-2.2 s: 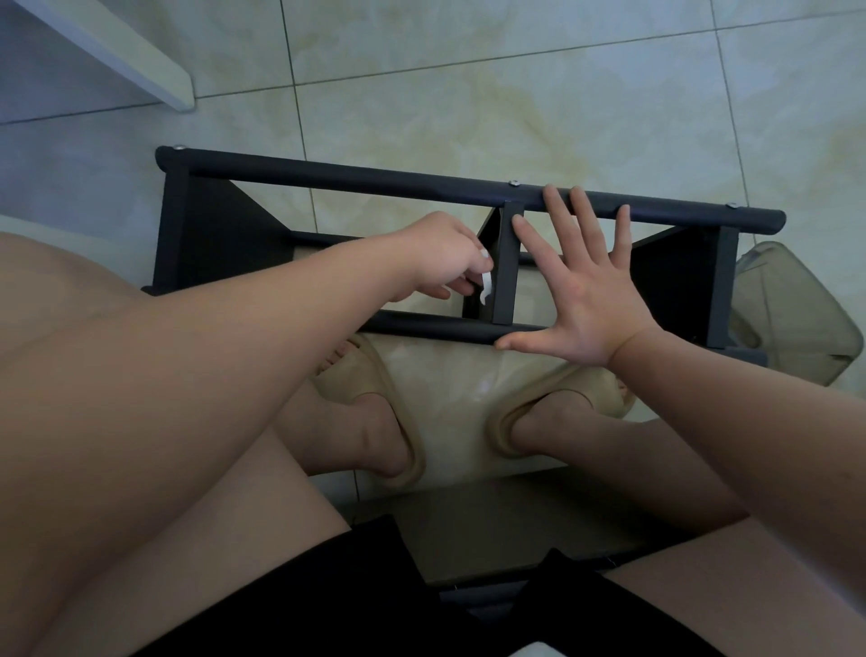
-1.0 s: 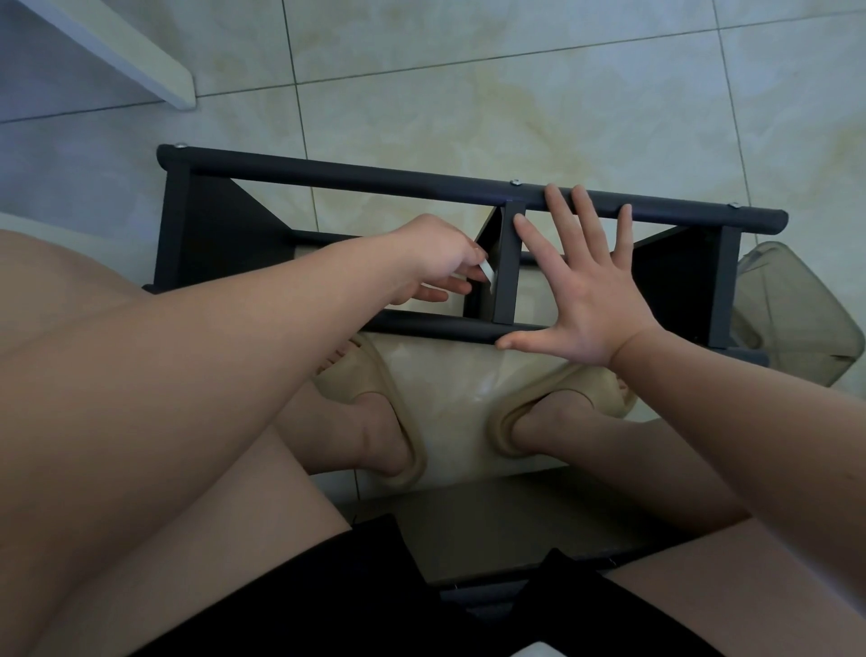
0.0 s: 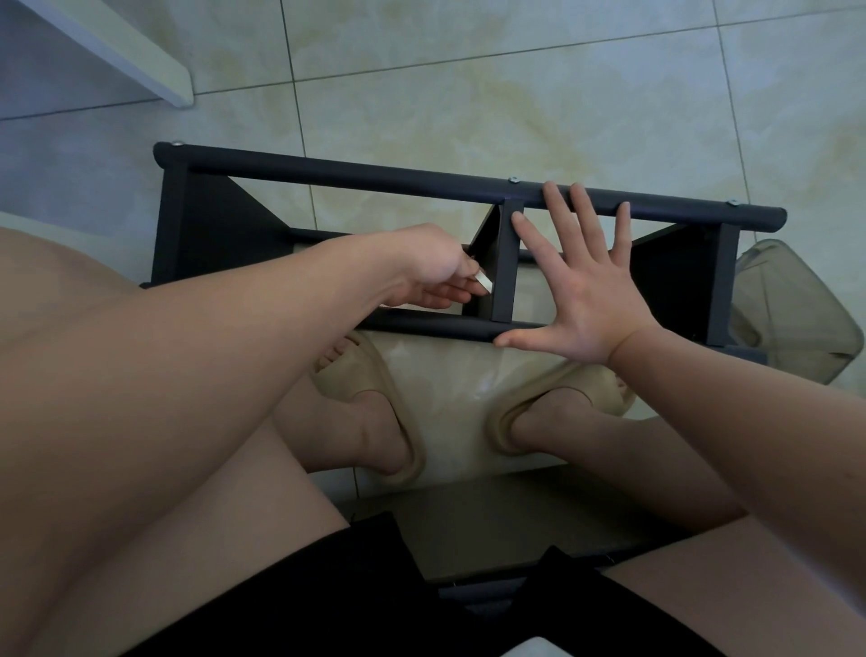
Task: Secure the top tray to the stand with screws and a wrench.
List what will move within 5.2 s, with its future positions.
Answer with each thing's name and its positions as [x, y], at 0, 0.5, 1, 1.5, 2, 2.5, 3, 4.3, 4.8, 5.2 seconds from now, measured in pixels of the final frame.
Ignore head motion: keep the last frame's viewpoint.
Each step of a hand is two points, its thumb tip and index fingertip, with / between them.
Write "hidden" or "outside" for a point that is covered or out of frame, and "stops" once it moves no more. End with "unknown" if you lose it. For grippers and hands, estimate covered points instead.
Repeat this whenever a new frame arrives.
small silver wrench: [483, 282] [478, 288] [476, 300] [469, 288] [485, 274] [484, 253] [484, 261] [482, 284] [477, 297] [472, 295]
left hand: [470, 265]/[478, 273] [460, 278]/[471, 290] [458, 300]/[467, 309] [442, 281]/[457, 293] [490, 253]/[487, 259] [476, 231]/[481, 240] [480, 241]/[484, 254] [467, 267]/[477, 278] [461, 291]/[468, 306] [451, 287]/[461, 295]

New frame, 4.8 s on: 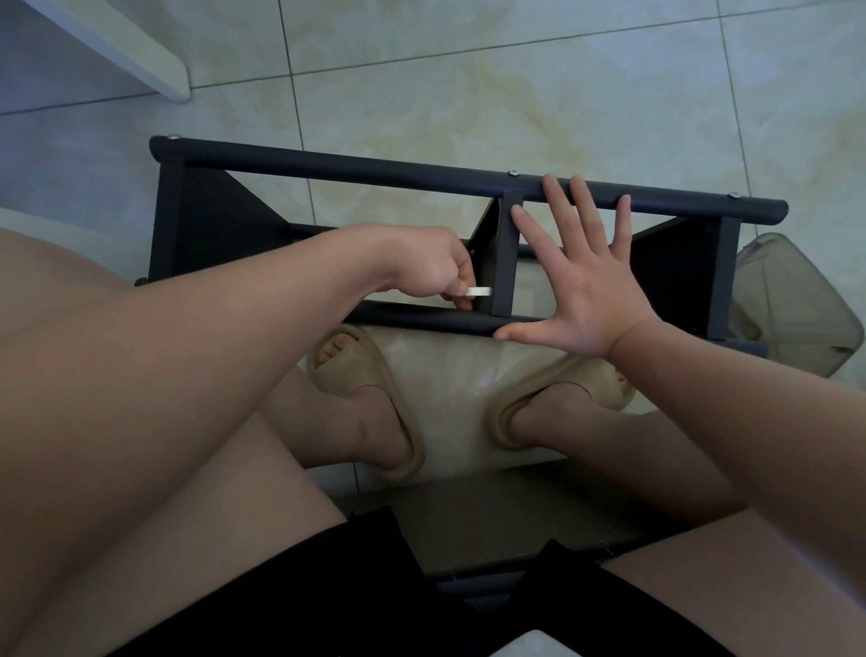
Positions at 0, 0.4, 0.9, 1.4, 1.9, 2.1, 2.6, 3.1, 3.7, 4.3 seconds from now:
small silver wrench: [476, 291] [471, 289] [483, 275] [484, 252] [488, 252] [485, 258] [487, 265] [483, 275] [477, 283] [476, 294]
left hand: [460, 285]/[467, 301] [450, 282]/[460, 290] [488, 254]/[484, 255] [475, 231]/[489, 242] [478, 231]/[489, 242] [474, 236]/[487, 247] [478, 249]/[488, 258] [471, 259]/[480, 271] [460, 269]/[470, 284] [455, 297]/[464, 305]

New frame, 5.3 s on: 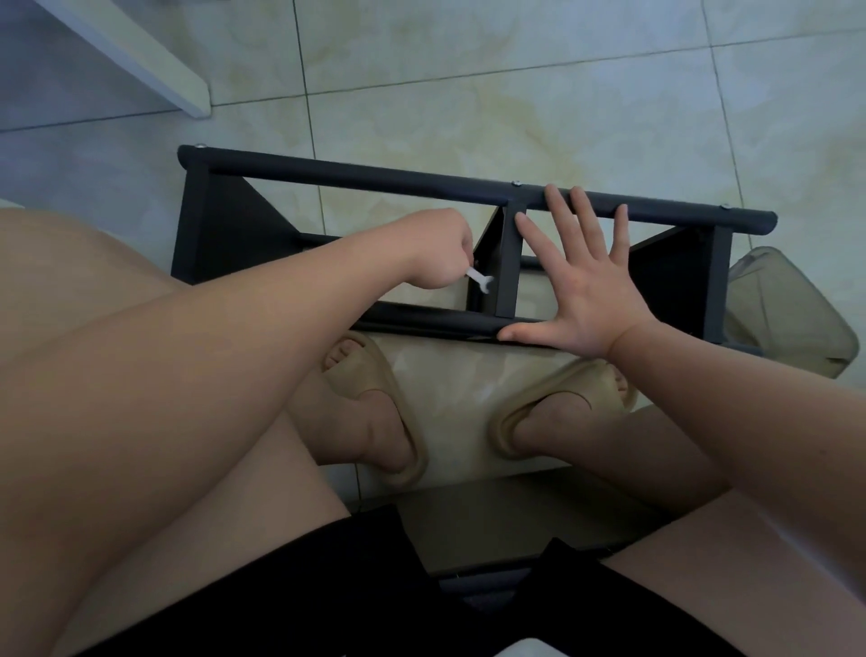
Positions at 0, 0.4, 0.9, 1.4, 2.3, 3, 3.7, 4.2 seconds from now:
black three-tier tray stand: [502, 257] [506, 256] [482, 257] [483, 154] [471, 117] [463, 122] stops
small silver wrench: [478, 278] [476, 152] [448, 145] [434, 108] [436, 155] [453, 177] stops
left hand: [450, 257]/[462, 275] [439, 145]/[455, 151] [409, 155]/[421, 140] [402, 124]/[414, 108] [422, 131]/[425, 145] [447, 179]/[451, 172] [455, 161]/[455, 167] [455, 166]/[456, 171]
right hand: [496, 329]/[518, 216] [543, 250]/[550, 171] [581, 202]/[589, 196] [567, 174]/[566, 169] [463, 215]/[484, 120] [455, 219]/[474, 140] stops

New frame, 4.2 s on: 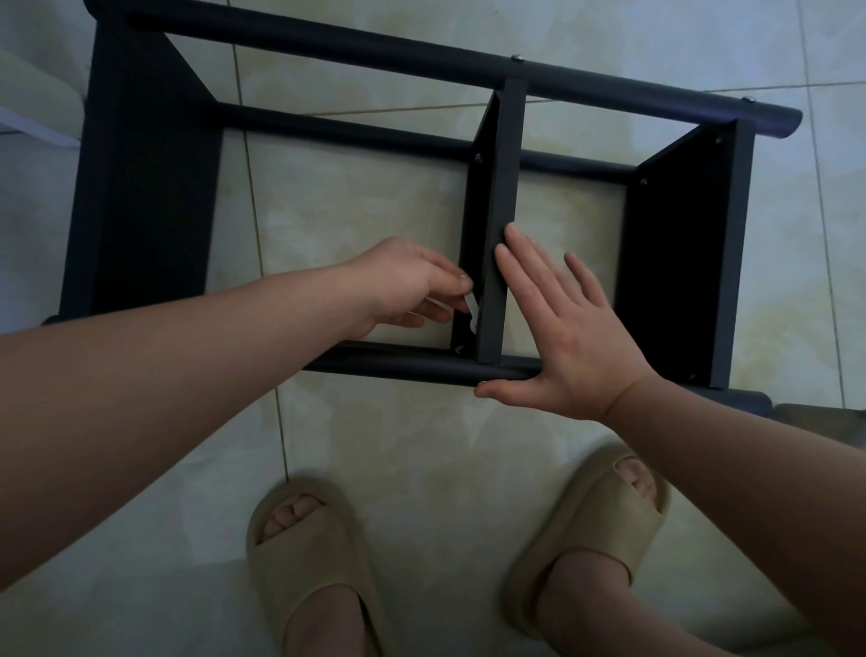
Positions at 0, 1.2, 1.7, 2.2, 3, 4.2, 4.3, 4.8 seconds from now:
small silver wrench: [471, 305] [462, 321] [460, 332] [459, 339] [472, 280] [473, 308] [472, 308] [466, 315]
left hand: [472, 281]/[472, 285] [451, 306]/[456, 320] [442, 332]/[451, 344] [440, 338]/[449, 346] [481, 266]/[476, 266] [473, 289]/[474, 304] [472, 288]/[473, 305] [458, 298]/[465, 312]

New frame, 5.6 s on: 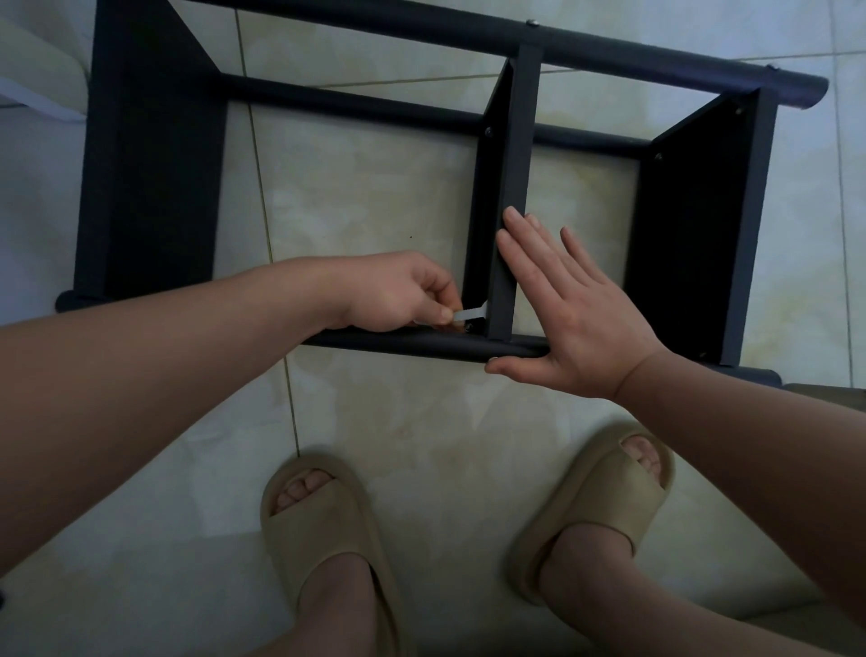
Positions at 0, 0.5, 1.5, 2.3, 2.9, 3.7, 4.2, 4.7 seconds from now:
small silver wrench: [470, 314] [463, 300] [482, 263] [483, 281] [478, 292] [471, 311] [458, 304] [476, 288]
left hand: [449, 316]/[454, 325] [444, 291]/[453, 297] [476, 238]/[485, 251] [485, 261]/[488, 274] [470, 269]/[477, 287] [452, 311]/[454, 322] [440, 296]/[442, 302] [485, 274]/[480, 270]

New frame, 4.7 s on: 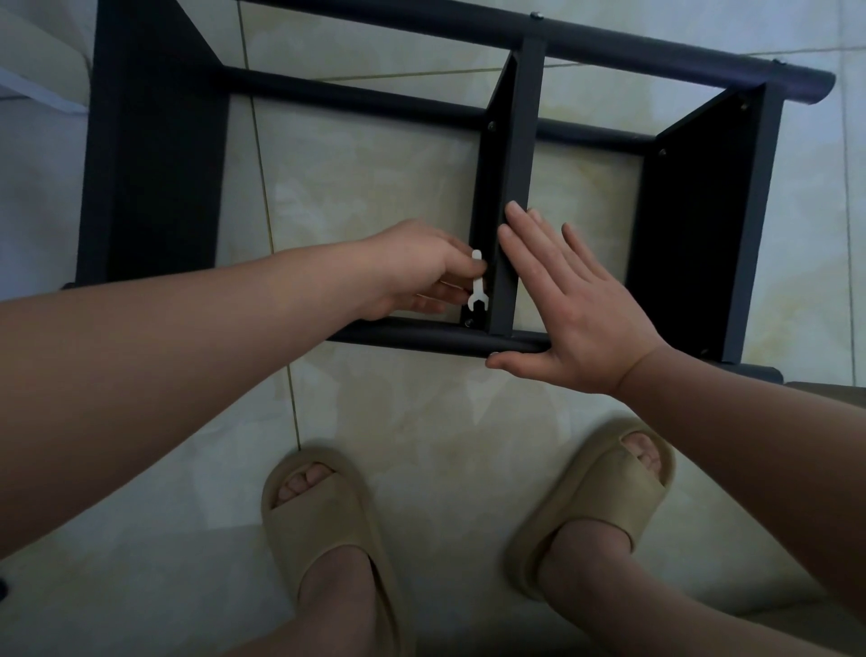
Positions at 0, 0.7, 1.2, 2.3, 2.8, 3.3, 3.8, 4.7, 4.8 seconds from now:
black three-tier tray stand: [509, 190] [508, 190] [509, 189] [509, 189] [510, 188] [503, 194] [493, 204] stops
small silver wrench: [478, 283] [483, 257] [485, 271] [474, 294] [471, 306] [449, 310] [670, 284] outside hidden
left hand: [487, 269]/[482, 265] [476, 236]/[480, 243] [483, 250]/[485, 254] [459, 283]/[466, 293] [451, 303]/[458, 311] [427, 311]/[429, 320] [607, 269]/[608, 301] outside outside
right hand: [484, 350]/[511, 226] [485, 348]/[512, 225] [485, 348]/[512, 225] [486, 349]/[511, 227] [487, 349]/[511, 227] [488, 359]/[505, 229] [808, 369]/[863, 230] outside outside

